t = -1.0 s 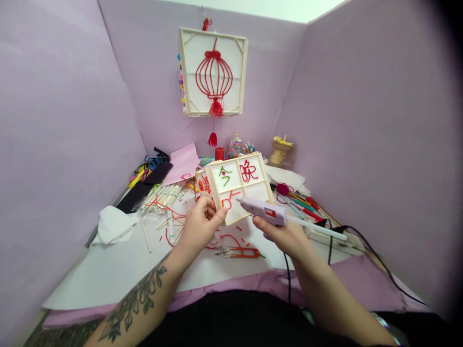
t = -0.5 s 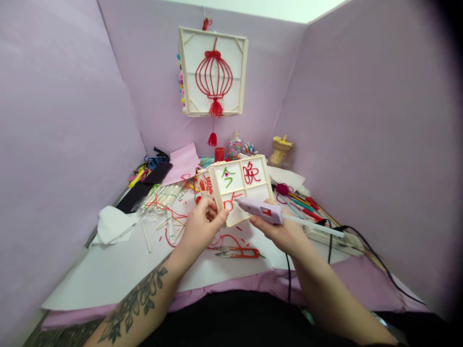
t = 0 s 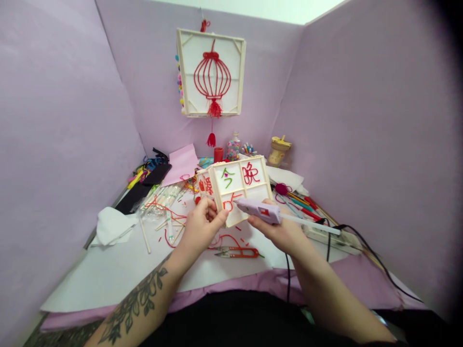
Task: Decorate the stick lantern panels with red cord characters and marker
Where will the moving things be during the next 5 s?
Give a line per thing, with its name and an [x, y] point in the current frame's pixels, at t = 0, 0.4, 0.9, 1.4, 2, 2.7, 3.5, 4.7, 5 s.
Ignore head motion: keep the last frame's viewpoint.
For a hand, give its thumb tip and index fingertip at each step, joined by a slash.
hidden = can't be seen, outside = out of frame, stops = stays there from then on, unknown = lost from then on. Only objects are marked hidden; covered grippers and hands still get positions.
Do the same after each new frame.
lilac hot glue gun: [263, 210] [264, 211] [266, 210] [270, 210] [269, 210] [270, 210] [269, 214] [274, 216] [274, 214]
right hand: [247, 217]/[261, 220] [248, 216]/[259, 218] [250, 215]/[256, 216] [252, 214]/[252, 206] [253, 215]/[251, 206] [254, 215]/[255, 212] [253, 219]/[254, 214] [258, 221]/[254, 210] [258, 219]/[254, 211]

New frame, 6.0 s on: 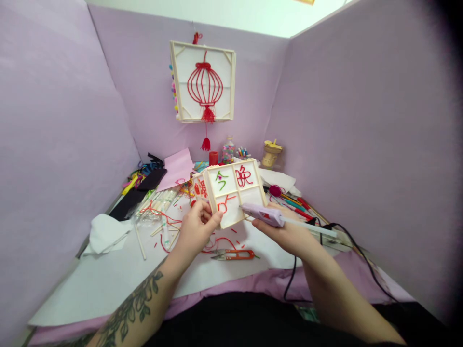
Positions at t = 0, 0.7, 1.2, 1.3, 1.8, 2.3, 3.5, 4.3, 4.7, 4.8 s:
stick lantern box with cord characters: [233, 191] [230, 188] [223, 184] [225, 184] [225, 186] stops
lilac hot glue gun: [265, 214] [312, 200] [264, 231] [253, 232] stops
short red cord piece: hidden [242, 215] [242, 215] [240, 219] [229, 239] [243, 241] [226, 205] [217, 200] stops
left hand: [223, 213]/[212, 217] [219, 208]/[209, 212] [213, 204]/[204, 209] [214, 204]/[205, 209] [215, 206]/[206, 211] [215, 206]/[206, 210] [216, 208]/[206, 212] stops
right hand: [253, 220]/[255, 220] [302, 205]/[288, 201] [269, 229]/[262, 224] [250, 235]/[245, 235] [235, 235]/[236, 238] [251, 225]/[250, 228] [240, 201]/[238, 205] [230, 195]/[230, 200] [232, 197]/[230, 201] [232, 199]/[228, 201]

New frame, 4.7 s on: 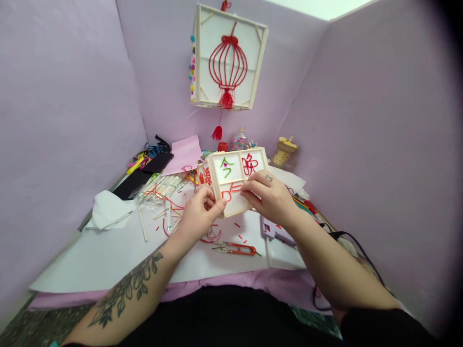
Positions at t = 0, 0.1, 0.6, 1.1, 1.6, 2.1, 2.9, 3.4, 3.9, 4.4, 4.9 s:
short red cord piece: [237, 190] [237, 190] [233, 192] [245, 195] [240, 192] [249, 195] [254, 195] [253, 195] [252, 196] [249, 194] [244, 197]
right hand: [244, 190]/[241, 193] [244, 192]/[239, 193] [241, 194]/[232, 194] [254, 192]/[249, 192] [246, 193]/[240, 194] [270, 183]/[267, 182] [277, 193]/[280, 191] [277, 197]/[271, 204] [263, 199]/[262, 199] [254, 200]/[252, 199] [246, 205]/[243, 196]

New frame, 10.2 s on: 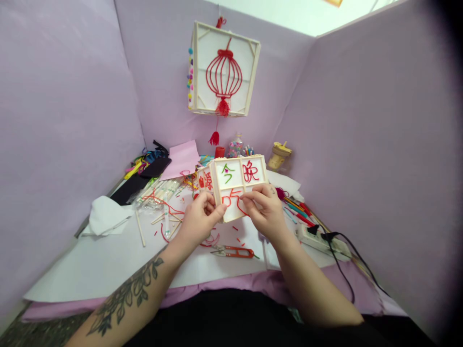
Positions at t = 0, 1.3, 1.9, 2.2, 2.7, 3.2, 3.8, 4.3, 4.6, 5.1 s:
right hand: [246, 198]/[240, 199] [245, 204]/[241, 209] [252, 212]/[244, 208] [249, 216]/[243, 210] [248, 212]/[241, 208] [269, 205]/[264, 202] [253, 228]/[251, 219] [265, 224]/[267, 226] [265, 215]/[271, 222] [276, 207]/[269, 213]

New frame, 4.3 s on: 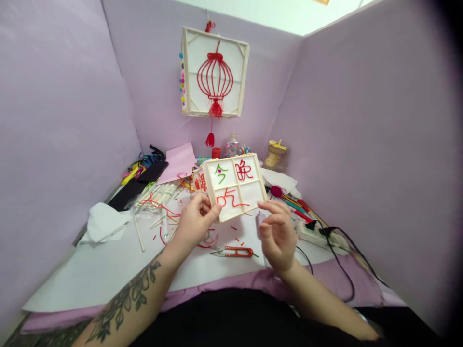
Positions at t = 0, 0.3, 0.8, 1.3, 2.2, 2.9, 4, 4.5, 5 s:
right hand: [260, 223]/[262, 225] [261, 214]/[267, 221] [271, 206]/[265, 212] [247, 218]/[241, 212] [247, 205]/[249, 207] [241, 200]/[241, 201] [247, 223]/[241, 210] unknown

